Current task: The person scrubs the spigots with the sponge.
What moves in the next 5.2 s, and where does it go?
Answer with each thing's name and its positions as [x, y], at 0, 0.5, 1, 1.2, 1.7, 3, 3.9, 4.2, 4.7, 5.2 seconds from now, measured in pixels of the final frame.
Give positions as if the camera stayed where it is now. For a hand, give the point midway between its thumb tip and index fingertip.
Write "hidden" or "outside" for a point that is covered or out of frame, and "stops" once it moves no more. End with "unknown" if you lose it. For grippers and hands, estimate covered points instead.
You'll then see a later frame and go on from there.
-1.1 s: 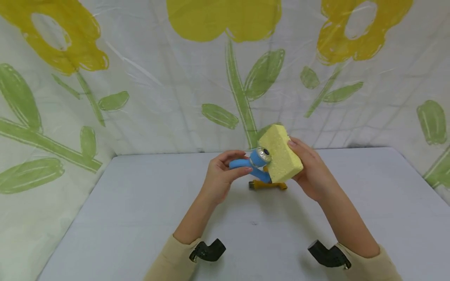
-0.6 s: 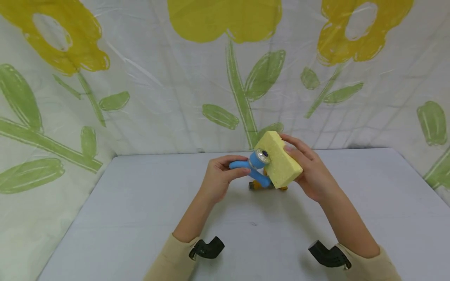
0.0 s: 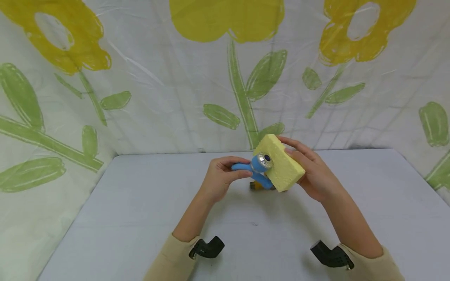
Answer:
blue spigot: [255, 170] [256, 173] [252, 172] [251, 174] [249, 175] [242, 176] [242, 172] [239, 167] [240, 170] [233, 168]
yellow sponge: [281, 163] [285, 170] [285, 177] [284, 176] [283, 179] [277, 179] [274, 168] [278, 172] [283, 173] [290, 172]
left hand: [249, 170] [248, 170] [242, 163] [243, 167] [242, 170] [243, 166] [237, 161] [232, 158] [232, 159] [226, 160]
right hand: [278, 144] [277, 149] [273, 156] [273, 157] [271, 164] [264, 179] [263, 180] [267, 184] [272, 180] [279, 177]

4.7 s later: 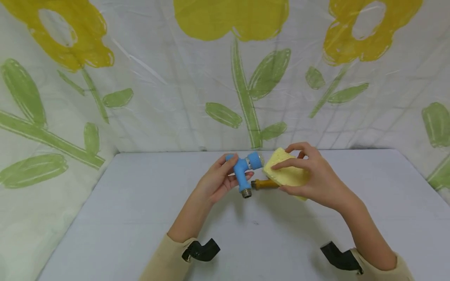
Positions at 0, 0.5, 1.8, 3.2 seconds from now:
blue spigot: [242, 169] [235, 167] [225, 172] [225, 178]
yellow sponge: [285, 173] [292, 172] [313, 171] [316, 180]
left hand: [234, 158] [228, 159] [224, 168] [226, 175]
right hand: [274, 180] [281, 176] [302, 167] [307, 173]

